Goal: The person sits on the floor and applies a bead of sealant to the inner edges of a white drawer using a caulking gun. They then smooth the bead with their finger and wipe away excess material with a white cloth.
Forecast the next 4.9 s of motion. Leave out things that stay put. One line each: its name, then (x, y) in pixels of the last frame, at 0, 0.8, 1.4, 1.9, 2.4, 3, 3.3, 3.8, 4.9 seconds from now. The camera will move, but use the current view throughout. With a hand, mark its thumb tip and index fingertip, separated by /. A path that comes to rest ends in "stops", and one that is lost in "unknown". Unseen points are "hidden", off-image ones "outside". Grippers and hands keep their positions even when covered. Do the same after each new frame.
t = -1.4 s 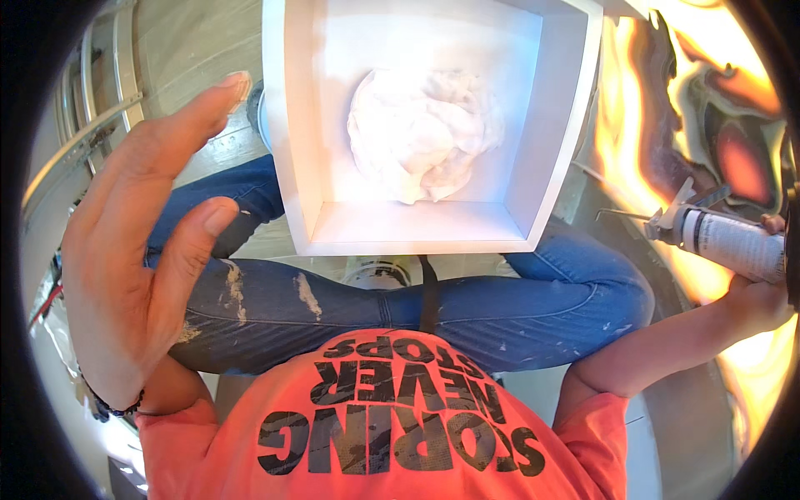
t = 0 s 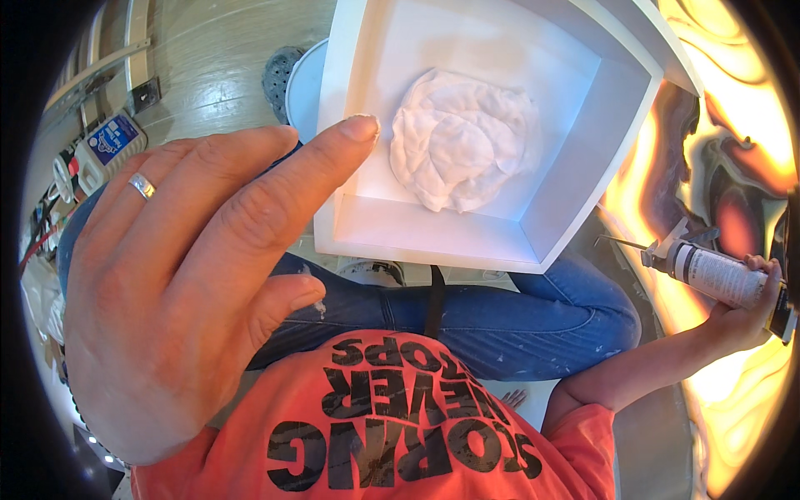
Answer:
gray caulking gun with white sealant tube: (728, 278) (728, 278) (725, 285) (713, 348) (689, 415) (664, 351) (663, 325) (655, 355) (627, 413)
left hand: (313, 290)/(336, 131) (314, 298)/(325, 138) (289, 229)/(335, 77) unknown

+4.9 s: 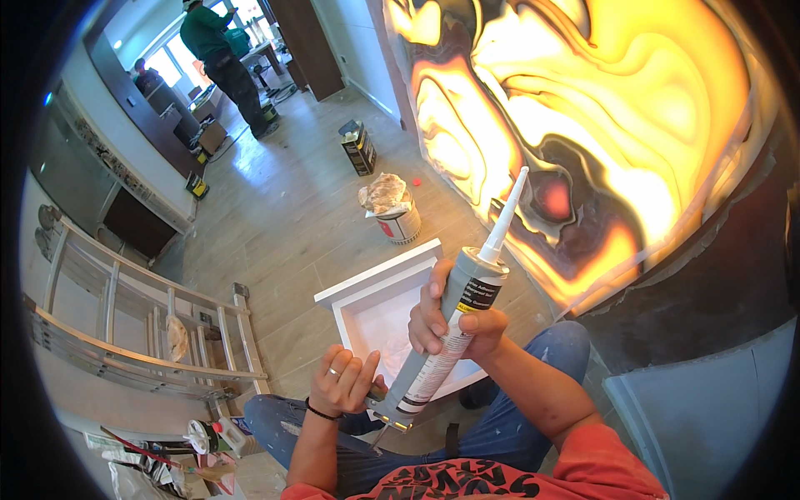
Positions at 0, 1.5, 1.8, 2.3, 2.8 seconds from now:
gray caulking gun with white sealant tube: (441, 347) (405, 302) (399, 333) (400, 340) (409, 290)
left hand: (374, 372)/(375, 352) (205, 326)/(196, 269) (204, 369)/(196, 313) (213, 374)/(216, 341) (213, 378)/(214, 353)
right hand: (469, 322)/(437, 289) (391, 332)/(356, 264) (397, 360)/(358, 296) (397, 370)/(368, 309) (400, 319)/(365, 240)

